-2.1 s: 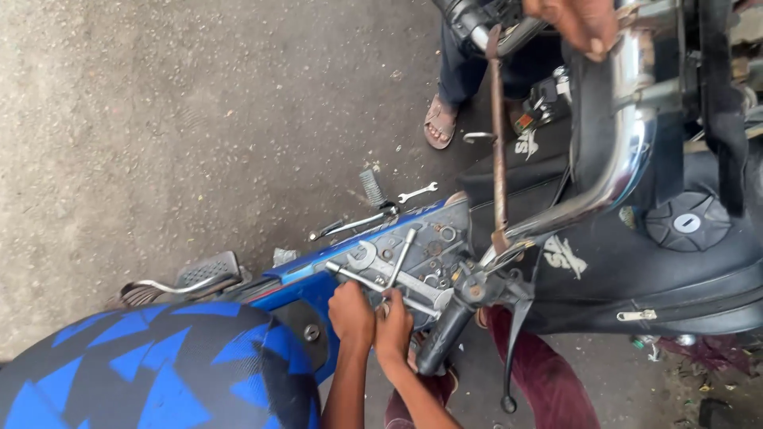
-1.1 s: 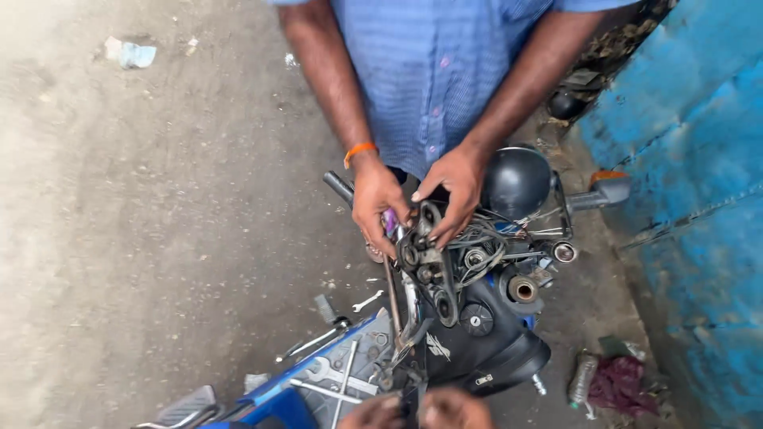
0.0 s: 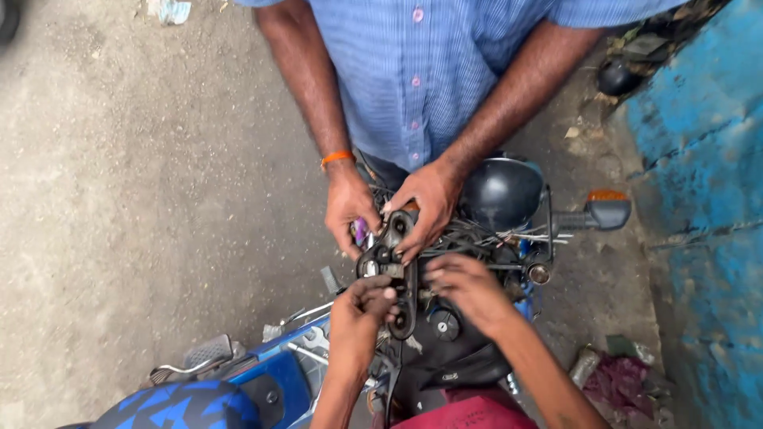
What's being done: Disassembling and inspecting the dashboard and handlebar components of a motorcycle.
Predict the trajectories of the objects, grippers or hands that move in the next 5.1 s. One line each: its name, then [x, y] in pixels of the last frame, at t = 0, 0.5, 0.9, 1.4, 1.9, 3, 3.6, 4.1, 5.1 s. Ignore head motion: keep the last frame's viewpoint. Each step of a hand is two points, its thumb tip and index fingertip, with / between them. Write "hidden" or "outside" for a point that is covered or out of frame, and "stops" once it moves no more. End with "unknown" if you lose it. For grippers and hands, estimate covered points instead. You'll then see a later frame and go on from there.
dark metal triple clamp plate: [397, 273] [397, 273] [397, 273] [397, 273] [409, 277] [407, 274] [422, 269] [416, 271] [417, 278]
left hand: [392, 301]/[394, 292] [384, 306]/[392, 295] [402, 298]/[414, 300] [401, 295]/[406, 289] [360, 273]/[366, 277] [365, 268]/[374, 256] [403, 235]/[413, 223] [379, 241]/[379, 235] [414, 250]/[434, 220]
right hand: [438, 283]/[432, 275] [419, 297]/[420, 287] [414, 299]/[414, 295] [412, 289]/[409, 287] [423, 268]/[420, 261] [417, 262]/[413, 253] [431, 246]/[432, 234] [421, 258]/[420, 256] [422, 246]/[416, 249]

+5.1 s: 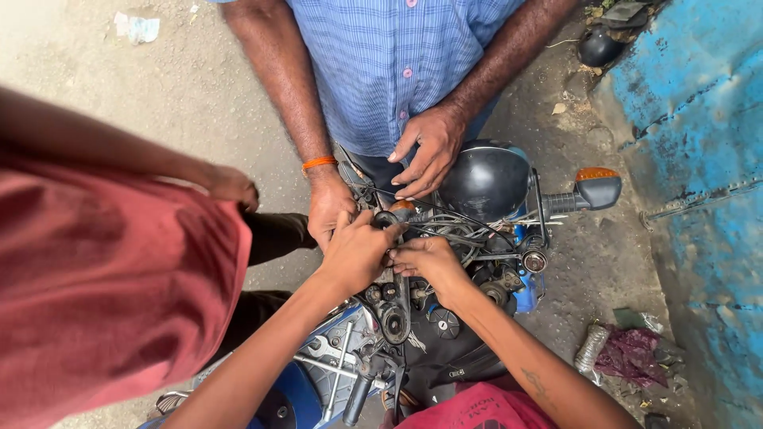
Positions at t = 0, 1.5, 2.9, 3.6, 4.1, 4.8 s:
left hand: [387, 258]/[403, 225] [353, 267]/[369, 262] [351, 269]/[372, 269] [352, 269]/[373, 270] [360, 268]/[377, 272] [356, 267]/[384, 264]
right hand: [396, 252]/[391, 255] [399, 265]/[395, 256] [395, 267]/[392, 259] [390, 267]/[400, 265] [410, 271]/[395, 260] [413, 272]/[395, 266]

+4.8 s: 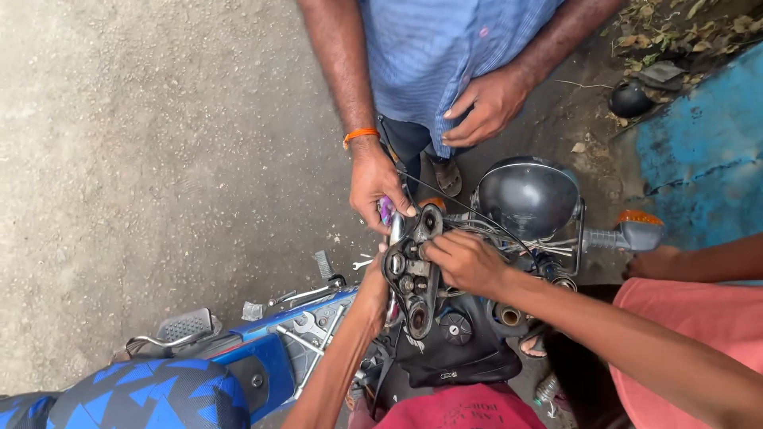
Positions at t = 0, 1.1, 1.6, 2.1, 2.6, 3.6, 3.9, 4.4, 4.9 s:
dark metal triple clamp plate: [418, 269] [437, 240] stops
left hand: [382, 241]/[409, 247] [296, 319]/[303, 324] [315, 323]/[314, 318] [326, 317]/[319, 314] [315, 310]/[312, 300] [328, 287]/[328, 283] [348, 296]/[342, 289] [340, 300]/[334, 293] [350, 307]/[350, 303]
right hand: [442, 262]/[428, 250] [361, 389]/[370, 396] [340, 369]/[342, 361] [327, 320]/[332, 312] [328, 316]/[331, 315] [362, 322]/[368, 319] [365, 308]/[370, 300] [373, 300]/[376, 301] [391, 311]/[390, 309]

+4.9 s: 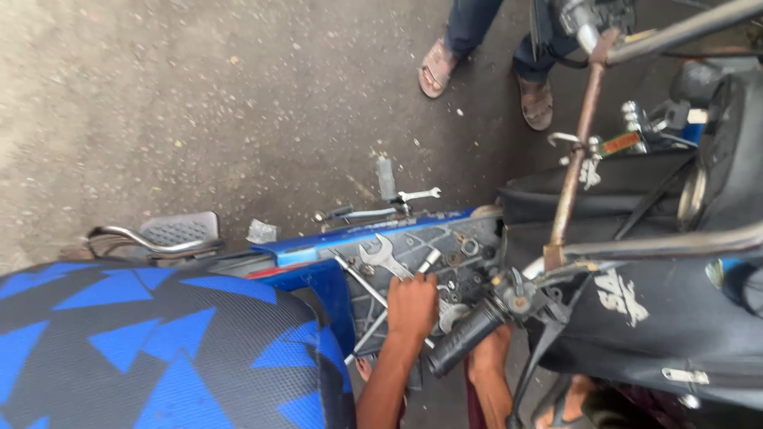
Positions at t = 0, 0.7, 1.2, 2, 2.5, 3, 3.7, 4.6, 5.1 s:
left hand: [426, 293]/[427, 286] [412, 264]/[401, 254] [414, 322]/[420, 305] [421, 341]/[422, 330] [397, 315]/[411, 292] [471, 339]/[471, 314] outside [373, 330]/[364, 331] [352, 252]/[348, 248]
right hand: [481, 310]/[478, 307] [464, 309]/[467, 300] [482, 327]/[488, 316] [466, 353]/[465, 344] [475, 359]/[469, 356] [662, 426]/[642, 414] outside outside unknown

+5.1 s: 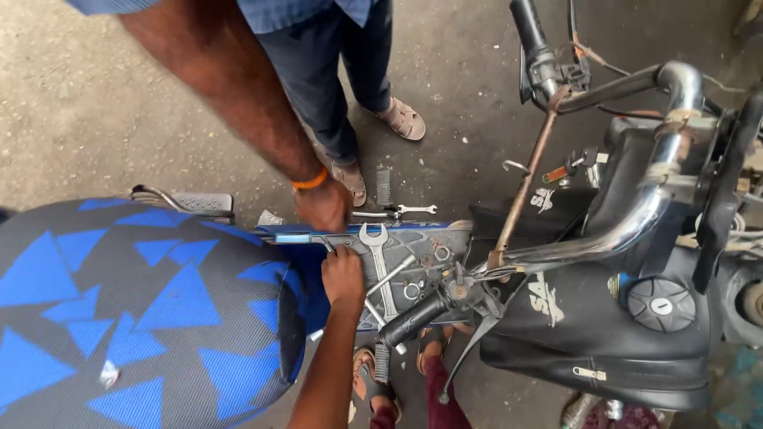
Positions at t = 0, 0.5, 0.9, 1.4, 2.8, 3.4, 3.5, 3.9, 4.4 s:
left hand: [353, 258]/[350, 254] [359, 258]/[351, 255] [520, 356]/[531, 357] [731, 310]/[717, 316] outside [679, 165]/[664, 171] [688, 165]/[672, 171] [694, 161]/[680, 172] [679, 171]/[663, 174]

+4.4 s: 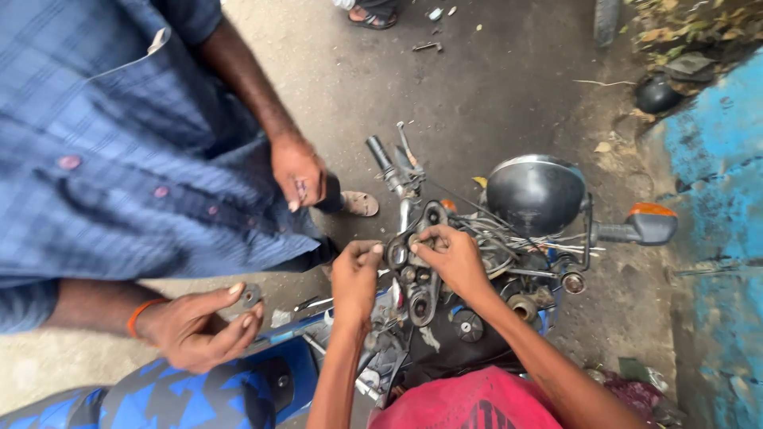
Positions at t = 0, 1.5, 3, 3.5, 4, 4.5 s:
round metal washer: hidden [385, 293] [403, 269] stops
small metal nut: hidden hidden [375, 311] [459, 305] [459, 313] [450, 290]
left hand: [378, 250]/[380, 250] [395, 289]/[397, 293] [368, 292]/[373, 289] [402, 325]/[405, 308] [451, 323]/[441, 311] [445, 285]/[438, 287]
right hand: [416, 248]/[422, 244] [443, 286]/[444, 282] [439, 281]/[441, 272] [472, 302]/[461, 300] [469, 312]/[447, 299] [456, 292]/[447, 289]

